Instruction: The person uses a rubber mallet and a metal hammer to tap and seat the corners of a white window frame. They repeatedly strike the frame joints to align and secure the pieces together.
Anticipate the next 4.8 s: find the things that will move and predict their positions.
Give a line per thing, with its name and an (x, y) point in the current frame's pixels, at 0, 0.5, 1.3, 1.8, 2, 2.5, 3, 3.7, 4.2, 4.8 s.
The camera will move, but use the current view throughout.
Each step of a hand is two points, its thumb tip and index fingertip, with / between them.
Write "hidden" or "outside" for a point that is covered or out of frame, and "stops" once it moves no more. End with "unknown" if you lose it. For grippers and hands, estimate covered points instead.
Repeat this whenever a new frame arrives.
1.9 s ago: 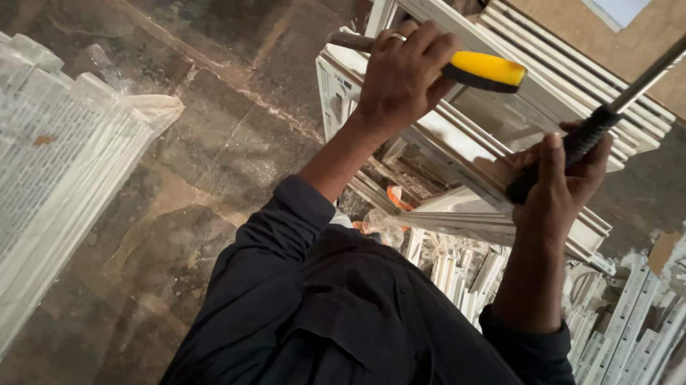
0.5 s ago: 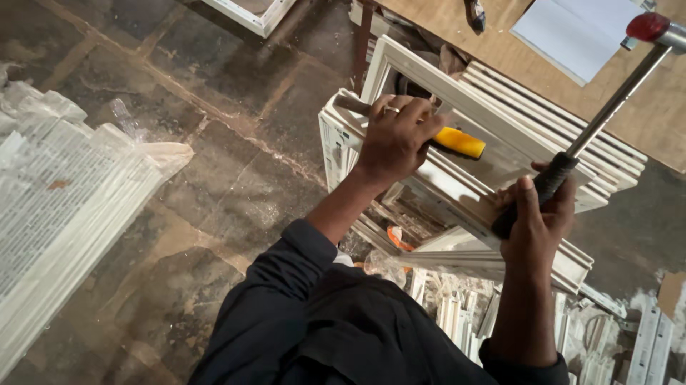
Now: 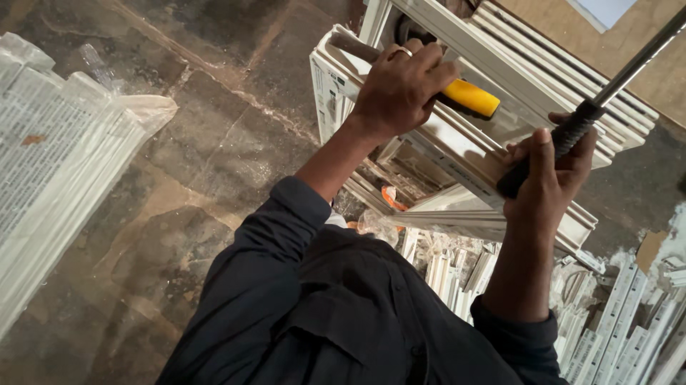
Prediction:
chisel with yellow and black handle: (439, 88) (436, 85) (434, 85) (436, 80) (435, 76) (433, 82) (435, 81) (433, 81) (434, 74) (423, 80)
red-tipped metal mallet with black grip: (606, 94) (606, 95) (604, 96) (571, 132) (569, 131) (569, 132) (576, 131) (583, 118) (590, 103) (595, 89)
left hand: (430, 82)/(454, 67) (434, 83)/(449, 65) (431, 79)/(444, 67) (434, 80)/(444, 53) (432, 66)/(446, 43) (432, 79)/(440, 53) (437, 85)/(444, 42) (441, 92)/(441, 49) (439, 80)/(445, 50) (437, 88)/(434, 62)

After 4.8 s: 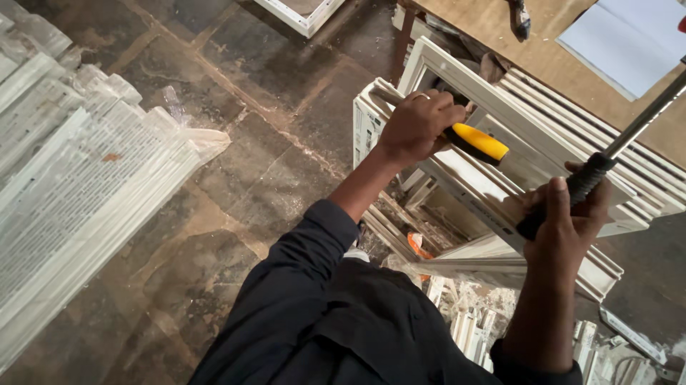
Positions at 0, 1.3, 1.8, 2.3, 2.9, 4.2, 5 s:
chisel with yellow and black handle: (450, 129) (449, 133) (444, 133) (439, 133) (431, 133) (435, 130) (437, 139)
red-tipped metal mallet with black grip: (616, 148) (611, 151) (633, 242) (511, 228) (544, 260) (497, 227) (583, 322)
left hand: (463, 138)/(461, 114) (461, 141)/(461, 119) (454, 144)/(453, 122) (449, 143)/(450, 120) (443, 144)/(442, 122) (450, 140)/(446, 119) (443, 149)/(448, 125)
right hand: (558, 178)/(571, 169) (551, 181)/(566, 173) (551, 242)/(586, 230) (477, 280)/(492, 265) (491, 298)/(510, 278) (462, 272)/(484, 256) (498, 294)/(526, 286)

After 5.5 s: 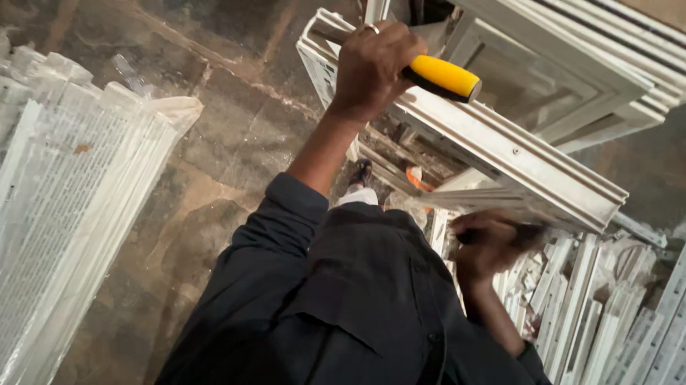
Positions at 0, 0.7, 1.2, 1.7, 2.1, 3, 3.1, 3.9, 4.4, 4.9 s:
chisel with yellow and black handle: (412, 67) (409, 72) (411, 67) (411, 68) (414, 66) (411, 64) (412, 63) (420, 63) (406, 61) (439, 86)
red-tipped metal mallet with black grip: (552, 235) (551, 178) (581, 203) (597, 228) (508, 169) (496, 161) (565, 183) (498, 160) (506, 168) (651, 178)
left hand: (421, 72)/(417, 50) (417, 75)/(418, 51) (419, 73)/(419, 48) (415, 72)/(420, 48) (420, 69)/(420, 44) (430, 63)/(421, 43) (424, 69)/(423, 45) (443, 62)/(436, 38) (418, 64)/(415, 39) (452, 61)/(447, 53)
right hand: (487, 217)/(516, 199) (491, 217)/(505, 204) (498, 227)/(484, 222) (517, 228)/(552, 211) (473, 220)/(492, 202) (462, 216)/(483, 193) (493, 220)/(504, 208) (457, 215)/(478, 191) (464, 215)/(491, 193) (572, 193)/(618, 182)

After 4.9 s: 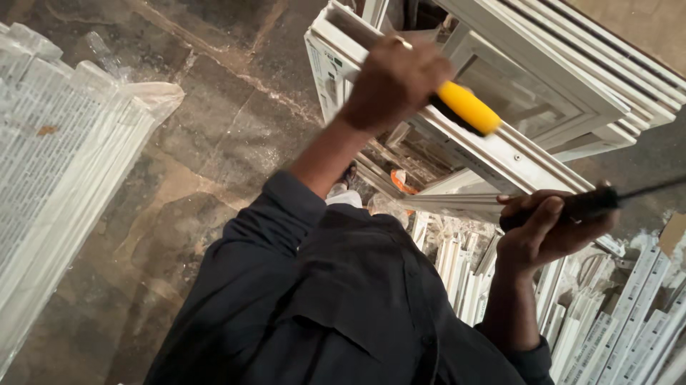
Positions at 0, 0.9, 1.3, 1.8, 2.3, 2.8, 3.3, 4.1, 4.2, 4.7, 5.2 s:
chisel with yellow and black handle: (438, 92) (426, 77) (423, 74) (433, 71) (434, 70) (434, 68) (427, 73) (433, 68) (432, 71) (433, 69) (433, 64)
red-tipped metal mallet with black grip: (632, 194) (654, 176) (654, 177) (592, 195) (590, 197) (592, 195) (623, 193) (545, 196) (522, 183) (530, 207) (549, 224)
left hand: (453, 67)/(449, 60) (441, 89)/(435, 49) (444, 83)/(433, 51) (440, 88)/(441, 53) (441, 86)/(448, 36) (442, 84)/(442, 47) (440, 83)/(435, 45) (443, 83)/(443, 47) (444, 81)/(443, 51) stops
right hand: (559, 204)/(602, 196) (581, 197)/(622, 188) (578, 200)/(621, 190) (574, 195)/(558, 189) (579, 199)/(546, 205) (582, 193)/(550, 203) (579, 204)/(631, 189) (489, 226)/(509, 216) (473, 221)/(496, 207) (468, 219)/(490, 198) (493, 221)/(515, 207)

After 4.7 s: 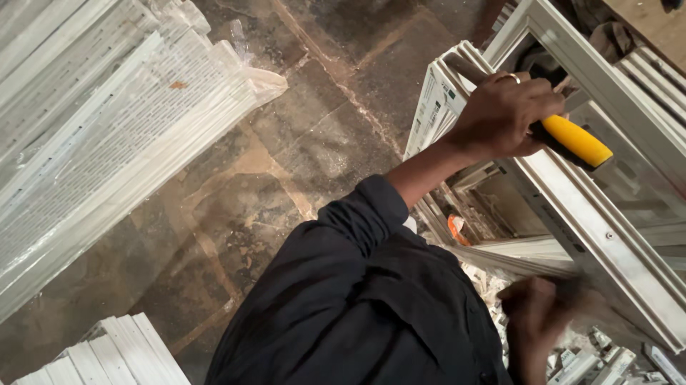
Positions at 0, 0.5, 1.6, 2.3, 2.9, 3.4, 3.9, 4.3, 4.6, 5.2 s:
chisel with yellow and black handle: (542, 125) (545, 121) (544, 126) (548, 120) (558, 121) (552, 113) (556, 122) stops
red-tipped metal mallet with black grip: (606, 289) (623, 314) (612, 313) (573, 235) (586, 239) (573, 230) (586, 233) (648, 319) (595, 241) (622, 284)
left hand: (552, 137)/(559, 109) (549, 136)/(559, 108) (545, 135)/(562, 105) (554, 138)/(569, 94) (556, 135)/(577, 96) (554, 130)/(573, 91) (556, 134)/(575, 91) (551, 136)/(570, 98) (550, 135)/(569, 99) (554, 140)/(577, 93)
right hand: (532, 278)/(562, 266) (558, 289)/(587, 284) (552, 273)/(582, 265) (509, 265)/(537, 254) (525, 266)/(554, 253) (517, 261)/(544, 248) (529, 260)/(558, 249) (573, 281)/(609, 280) (528, 271)/(560, 260) (557, 286)/(593, 286)

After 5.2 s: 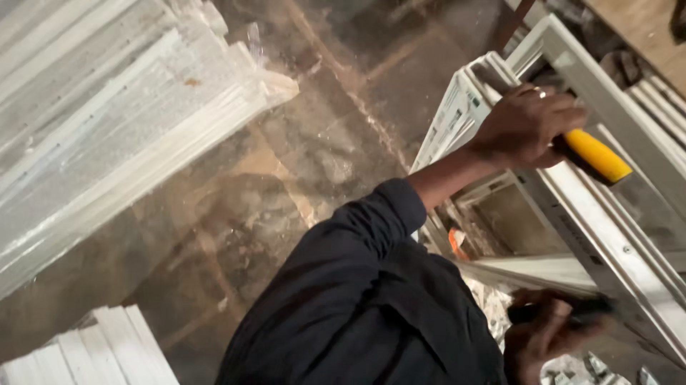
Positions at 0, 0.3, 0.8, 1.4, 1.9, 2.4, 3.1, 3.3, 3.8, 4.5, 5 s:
red-tipped metal mallet with black grip: (624, 304) (593, 244) (610, 305) (595, 258) (595, 251) (577, 230) (631, 305) (595, 244) (590, 241) (668, 322) (596, 215)
right hand: (558, 302)/(595, 305) (525, 272)/(540, 264) (547, 276)/(538, 278) (529, 273)/(550, 266) (539, 272)/(548, 262) (516, 265)/(544, 249) (561, 297)/(598, 302) (534, 275)/(538, 278) (521, 273)/(550, 264) (586, 289)/(627, 283) (540, 269)/(566, 248)

